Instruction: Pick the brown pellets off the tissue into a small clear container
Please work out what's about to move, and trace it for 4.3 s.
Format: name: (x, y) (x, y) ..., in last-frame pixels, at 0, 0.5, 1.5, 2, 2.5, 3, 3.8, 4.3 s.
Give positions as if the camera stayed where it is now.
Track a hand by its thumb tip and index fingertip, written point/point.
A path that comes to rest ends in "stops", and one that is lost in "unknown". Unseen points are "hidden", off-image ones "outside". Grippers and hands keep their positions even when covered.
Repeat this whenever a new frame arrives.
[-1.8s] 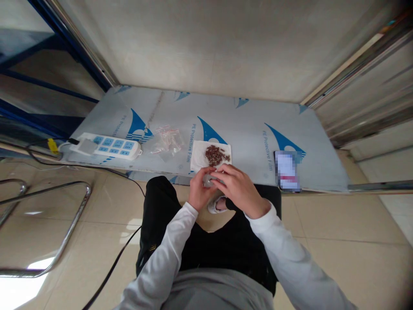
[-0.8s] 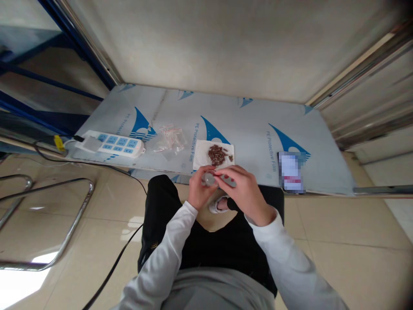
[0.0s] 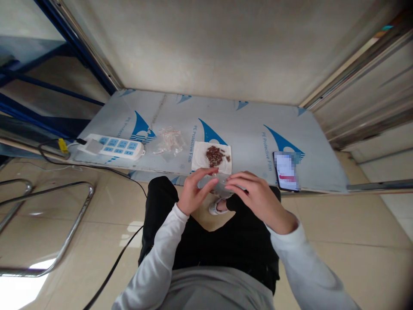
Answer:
small clear zip bag: (218, 185) (215, 185) (218, 191) (221, 196) (222, 202) (223, 184) (246, 156) (243, 151)
left hand: (217, 182)/(217, 172) (213, 181)/(210, 182) (217, 186)/(217, 184) (223, 189)/(222, 187) (222, 196)/(228, 197) (218, 175)/(222, 176) (183, 159)/(184, 159) (166, 142)/(166, 139)
right hand: (229, 186)/(223, 188) (222, 187)/(223, 176) (222, 189)/(221, 184) (228, 192)/(228, 191) (228, 195)/(228, 199) (227, 176)/(227, 179) (251, 143)/(250, 144) (249, 144)/(254, 136)

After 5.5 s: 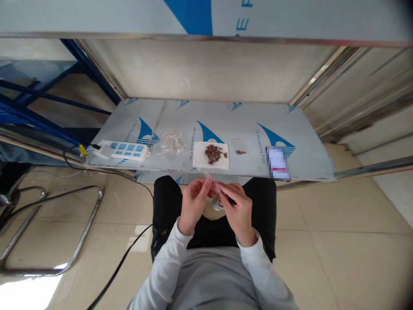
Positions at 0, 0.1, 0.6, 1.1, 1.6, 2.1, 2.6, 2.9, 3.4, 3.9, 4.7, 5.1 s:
small clear zip bag: (212, 185) (214, 189) (216, 204) (213, 192) (203, 180) (206, 167) (209, 165) (205, 167) stops
left hand: (212, 180)/(214, 188) (215, 185)/(215, 190) (217, 212)/(214, 203) (221, 195)/(217, 183) (209, 177)/(205, 175) (211, 166)/(206, 161) (213, 164)/(210, 160) (212, 165)/(207, 163) stops
right hand: (217, 193)/(213, 184) (215, 198)/(215, 188) (226, 203)/(221, 200) (217, 192)/(213, 189) (213, 156)/(212, 155) (216, 157)/(213, 156) (219, 158)/(215, 157) (224, 158)/(222, 156) (225, 157)/(220, 156) (216, 167)/(212, 166) (225, 156)/(223, 156) (223, 155)/(222, 153)

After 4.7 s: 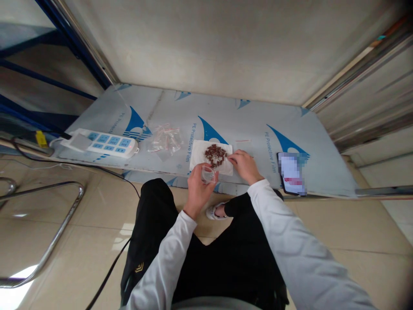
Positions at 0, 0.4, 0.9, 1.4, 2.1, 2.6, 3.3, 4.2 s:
small clear zip bag: (208, 175) (208, 175) (209, 177) (208, 176) (210, 177) (207, 176) (212, 179) (224, 195)
left hand: (215, 173)/(211, 169) (216, 173)/(211, 168) (218, 175)/(212, 169) (217, 173)/(211, 169) (217, 178)/(213, 170) (216, 174)/(211, 170) (219, 181)/(217, 172) (220, 194)/(218, 193)
right hand: (229, 159)/(226, 159) (228, 158)/(226, 155) (229, 158)/(226, 155) (227, 158)/(225, 159) (212, 174)/(208, 168) (225, 157)/(224, 154) (216, 183)/(208, 179) (239, 194)/(233, 196)

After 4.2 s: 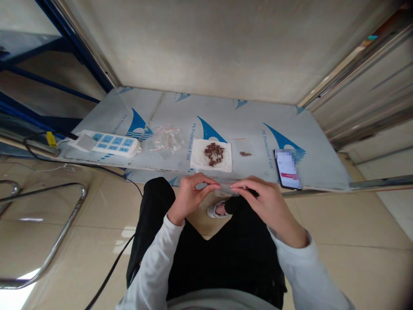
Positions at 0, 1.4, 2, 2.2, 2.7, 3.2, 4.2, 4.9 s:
small clear zip bag: (223, 188) (222, 186) (221, 184) (222, 184) (225, 184) (246, 147) stops
small clear zip bag: hidden hidden hidden hidden hidden hidden (170, 146) (183, 152)
left hand: (220, 187)/(218, 186) (213, 178)/(213, 181) (217, 178)/(216, 181) (217, 180)/(216, 183) (218, 180)/(215, 183) (192, 164)/(195, 165) (175, 146)/(175, 147) (181, 145)/(181, 147)
right hand: (237, 186)/(232, 188) (229, 180)/(229, 183) (225, 182)/(224, 179) (225, 183)/(222, 182) (233, 181)/(232, 184) (246, 141)/(249, 142) (223, 167)/(222, 162) (186, 144)/(185, 147)

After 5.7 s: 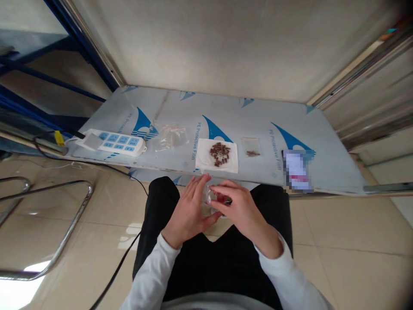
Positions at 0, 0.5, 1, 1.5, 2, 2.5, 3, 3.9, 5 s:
small clear zip bag: (209, 199) (210, 200) (210, 198) (207, 180) (214, 173) (221, 179) (212, 183) (205, 180) (212, 182)
left hand: (215, 211)/(213, 180) (218, 202)/(214, 193) (217, 200)/(213, 193) (215, 181)/(210, 173) (223, 176)/(219, 164) (232, 181)/(228, 170) (221, 183)/(215, 176) (216, 180)/(210, 174) (222, 183)/(218, 173)
right hand: (209, 201)/(204, 195) (227, 160)/(227, 160) (223, 159)/(221, 159) (223, 160)/(220, 158) (222, 166)/(221, 163) (227, 178)/(224, 184) (232, 161)/(230, 158) (225, 167)/(221, 165) (216, 186)/(212, 186)

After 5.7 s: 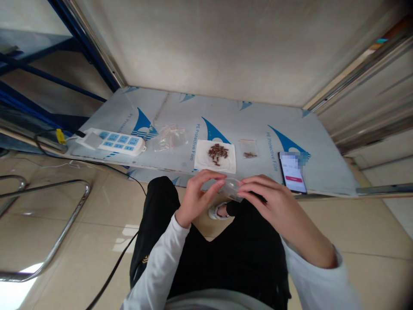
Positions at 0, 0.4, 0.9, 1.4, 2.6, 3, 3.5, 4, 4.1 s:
small clear zip bag: (230, 188) (237, 186) (233, 193) (229, 195) (227, 198) (229, 198) (227, 205) (251, 146) (248, 149)
left hand: (223, 184)/(224, 177) (215, 178)/(215, 173) (225, 189)/(225, 190) (227, 190)/(225, 192) (227, 191)/(226, 194) (229, 192)/(226, 190) (225, 186)/(223, 191) (194, 170)/(200, 174) (190, 167)/(194, 170)
right hand: (242, 191)/(236, 194) (251, 190)/(248, 189) (241, 196)/(241, 183) (231, 194)/(230, 194) (227, 191)/(227, 194) (237, 194)/(236, 198) (229, 194)/(224, 198) (254, 141)/(255, 143) (256, 143)/(264, 139)

